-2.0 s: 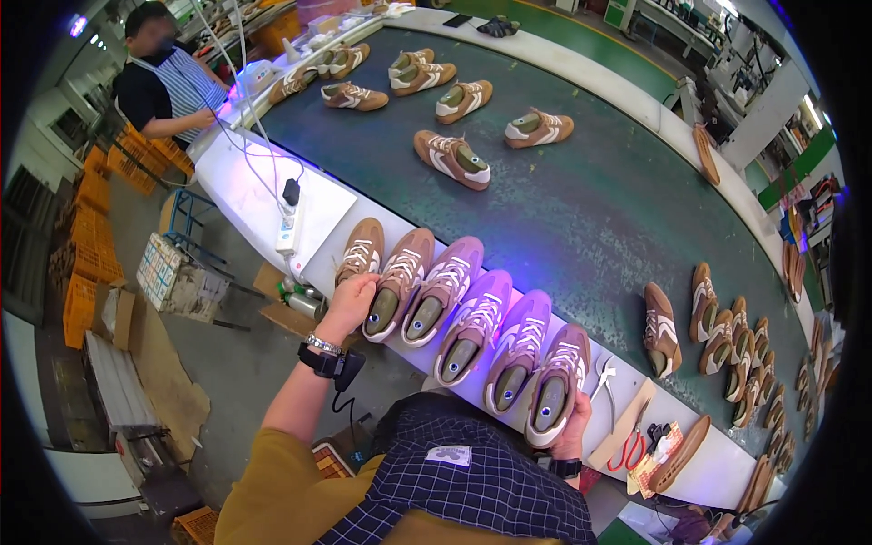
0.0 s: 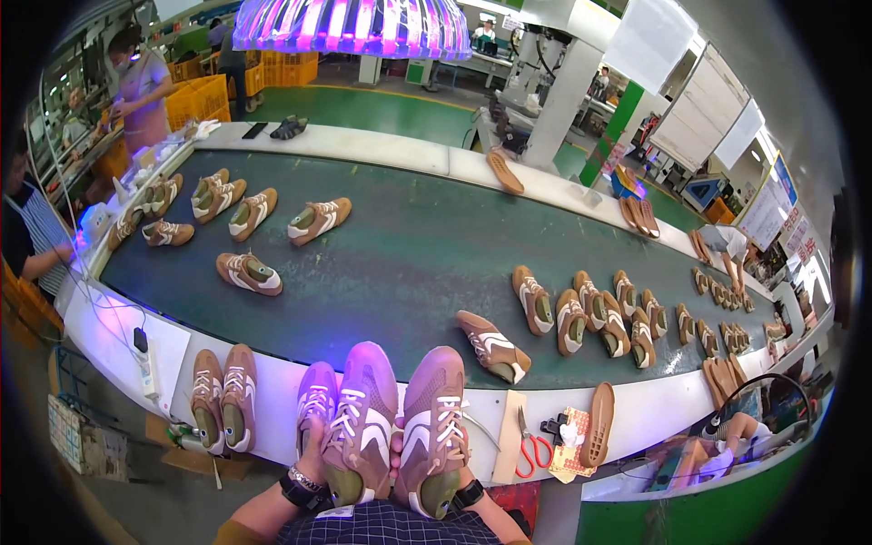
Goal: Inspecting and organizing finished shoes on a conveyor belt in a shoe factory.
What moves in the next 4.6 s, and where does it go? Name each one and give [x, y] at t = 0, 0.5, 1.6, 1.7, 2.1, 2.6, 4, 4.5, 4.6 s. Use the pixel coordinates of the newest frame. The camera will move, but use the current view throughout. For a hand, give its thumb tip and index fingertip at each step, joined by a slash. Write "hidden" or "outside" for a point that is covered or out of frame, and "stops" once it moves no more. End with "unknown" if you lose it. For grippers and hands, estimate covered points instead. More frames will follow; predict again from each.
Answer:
brown sneaker with white stripes: [361, 425] [335, 409] [334, 403] [334, 403] [337, 404] [324, 289] stops
brown sneaker with white stripes: [432, 429] [451, 399] [461, 413] [463, 414] [465, 412] [448, 422] [416, 240] stops
brown sneaker with white stripes: [493, 346] [493, 346] [493, 346] [493, 346] [493, 346] [493, 346] [481, 353] [434, 382] [421, 377]
left hand: [307, 423]/[357, 416] [316, 415]/[324, 390] [322, 404]/[325, 391] [323, 406]/[326, 392] [324, 404]/[327, 388] [300, 314]/[296, 324] [465, 415]/[436, 378] [423, 404]/[423, 388] [416, 411]/[413, 388]
right hand: [465, 426]/[403, 426] [464, 406]/[452, 382] [466, 419]/[457, 403] [466, 421]/[458, 405] [471, 420]/[463, 403] [475, 422]/[447, 416] [487, 351]/[473, 355] [460, 382]/[438, 363] [456, 383]/[438, 356]

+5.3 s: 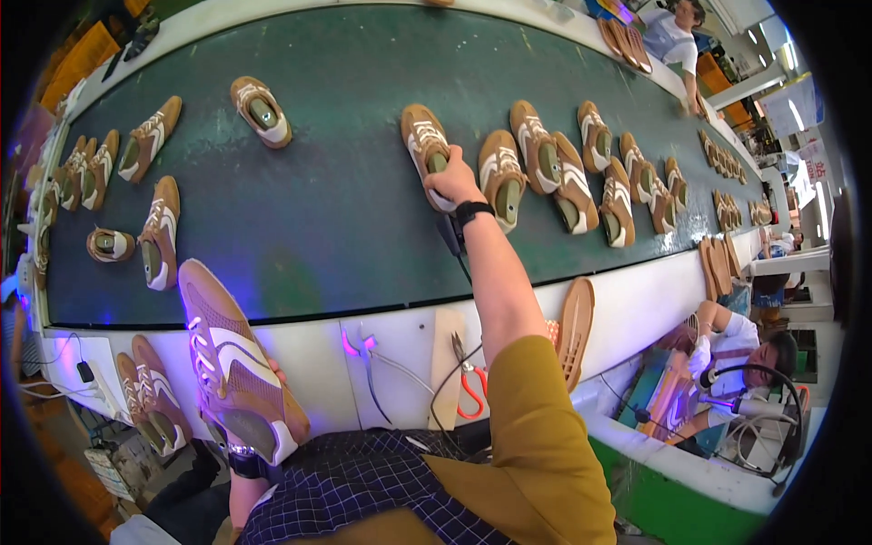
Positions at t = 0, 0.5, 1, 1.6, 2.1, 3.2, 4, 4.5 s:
brown sneaker with white stripes: [238, 365] [231, 372] [247, 377] [250, 386] [253, 371] [231, 409] [244, 401] [251, 395]
brown sneaker with white stripes: [431, 154] [451, 194] [387, 418] [307, 405] [299, 401] [279, 403] [300, 394] [307, 387]
left hand: [222, 384]/[256, 356] [193, 390]/[244, 359] [220, 377]/[267, 384] [218, 378]/[262, 382] [212, 363]/[255, 367] [201, 423]/[258, 401] [208, 409]/[251, 392] [217, 392]/[250, 376]
right hand: [427, 186]/[448, 153] [465, 230]/[461, 191] [404, 509]/[384, 412] [338, 479]/[317, 402] [328, 484]/[317, 388] [325, 463]/[289, 425] [340, 455]/[310, 404] [347, 450]/[318, 395]

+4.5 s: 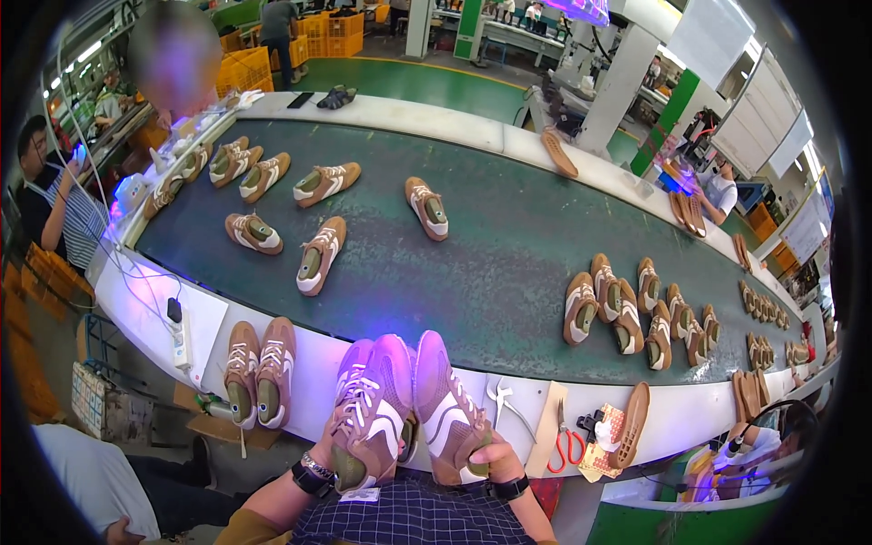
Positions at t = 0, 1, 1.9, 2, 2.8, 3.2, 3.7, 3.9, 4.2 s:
brown sneaker with white stripes: [373, 413] [417, 394] [383, 380] [383, 380] [389, 382] [391, 382] [397, 376] [398, 375] [381, 377]
brown sneaker with white stripes: [450, 409] [472, 406] [508, 396] [508, 397] [504, 402] [513, 404] [510, 399] [508, 398] [506, 405]
left hand: [347, 396]/[376, 398] [385, 396]/[401, 374] [353, 376]/[361, 358] [353, 376]/[360, 358] [360, 379]/[369, 365] [363, 380]/[367, 364] [367, 373]/[377, 362] [367, 374]/[378, 363] [339, 364]/[361, 356]
right hand: [479, 456]/[456, 417] [500, 411]/[474, 390] [525, 400]/[524, 378] [524, 400]/[523, 379] [523, 404]/[518, 389] [526, 406]/[521, 387] [530, 400]/[521, 385] stops

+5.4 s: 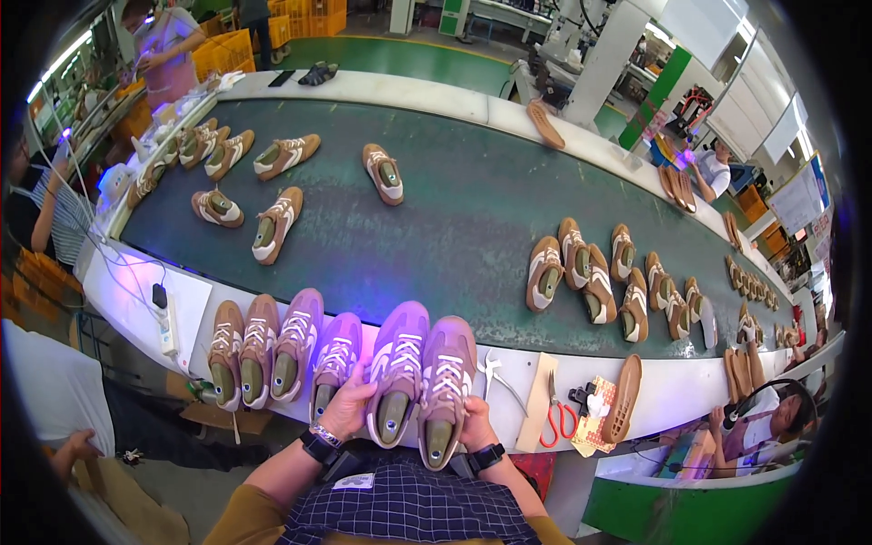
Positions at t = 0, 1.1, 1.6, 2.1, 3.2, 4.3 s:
brown sneaker with white stripes: [446, 390] [487, 376] [491, 380] [490, 382] [492, 389] [463, 191]
brown sneaker with white stripes: [396, 372] [365, 364] [354, 365] [358, 366] [387, 353] [322, 220]
left hand: [375, 384]/[381, 359] [342, 358]/[374, 347] [345, 368]/[348, 350] [352, 369]/[355, 353] [363, 331]/[389, 319] [375, 381]/[382, 379]
right hand: [464, 400]/[434, 387] [502, 383]/[489, 355] [503, 388]/[495, 366] [500, 390]/[492, 370] [510, 392]/[487, 379] [514, 249]/[511, 246]

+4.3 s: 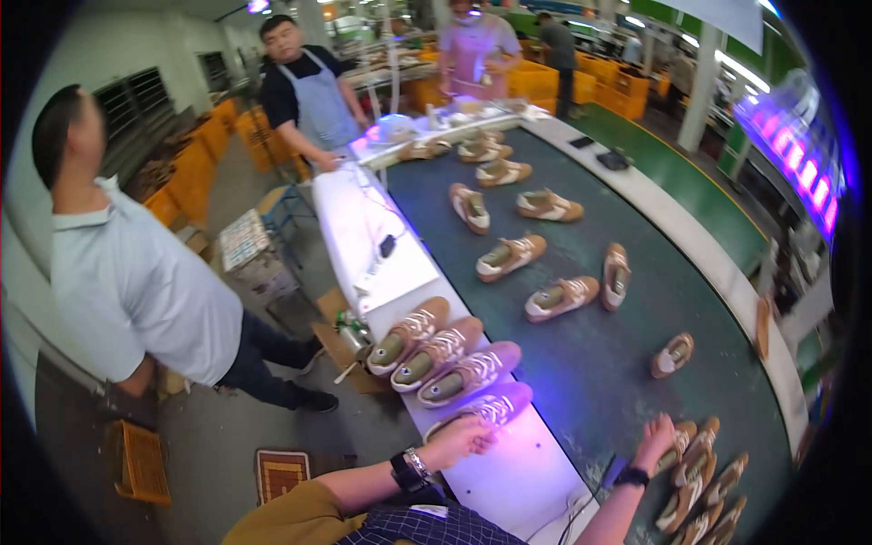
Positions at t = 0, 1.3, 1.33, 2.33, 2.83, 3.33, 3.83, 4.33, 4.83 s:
brown sneaker with white stripes: [673, 446] [559, 464] [556, 465] [525, 449] [530, 446] [517, 446] [499, 438] [485, 425] [471, 427]
brown sneaker with white stripes: [699, 446] [699, 446] [699, 446] [691, 431] [672, 436] [649, 444] [648, 459] [650, 458] [560, 455]
left hand: [489, 429]/[495, 432] [558, 449]/[568, 464] [554, 448]/[567, 464] [509, 441]/[518, 446] [518, 437]/[528, 443] [503, 436]/[517, 442] [487, 426]/[507, 432] [472, 410]/[499, 423] [462, 410]/[489, 438]
right hand: [664, 419]/[664, 415] [557, 500]/[568, 481] [551, 500]/[562, 481] [678, 444]/[690, 450] [653, 454]/[667, 451] [639, 451]/[656, 445] [664, 466]/[655, 459] [630, 495]/[633, 475] [567, 506]/[563, 490]

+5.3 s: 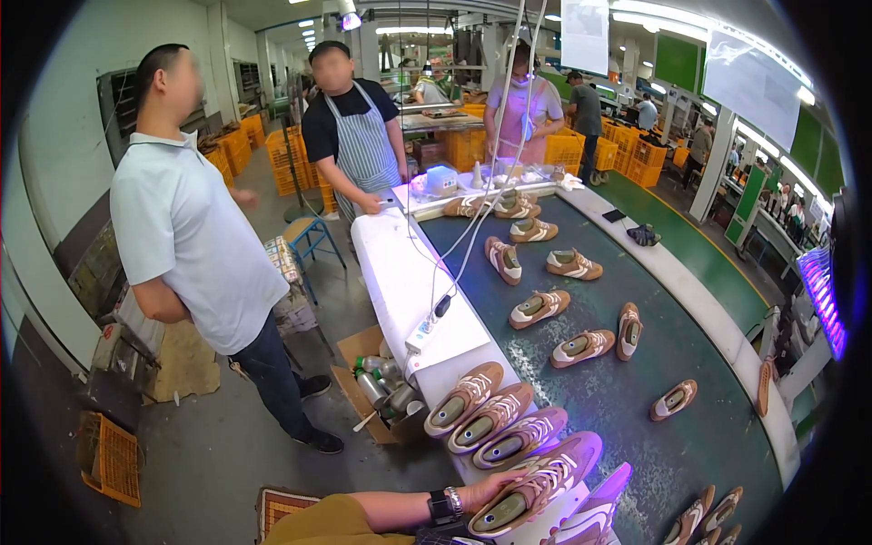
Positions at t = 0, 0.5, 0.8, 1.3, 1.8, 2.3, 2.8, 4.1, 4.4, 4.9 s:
brown sneaker with white stripes: [537, 485] [537, 488] [539, 492] [541, 498] [529, 497] [533, 507] [523, 509] hidden [545, 479] [543, 500]
brown sneaker with white stripes: [591, 510] [590, 510] [591, 511] [591, 525] [612, 529] [628, 543] outside hidden [586, 494] [588, 540]
right hand: outside/[585, 540] outside/[584, 540] outside/[586, 539] outside outside/[600, 533] outside/[603, 537] outside/[598, 539] [594, 524]/[574, 517] [579, 526]/[572, 519] outside/[604, 528]

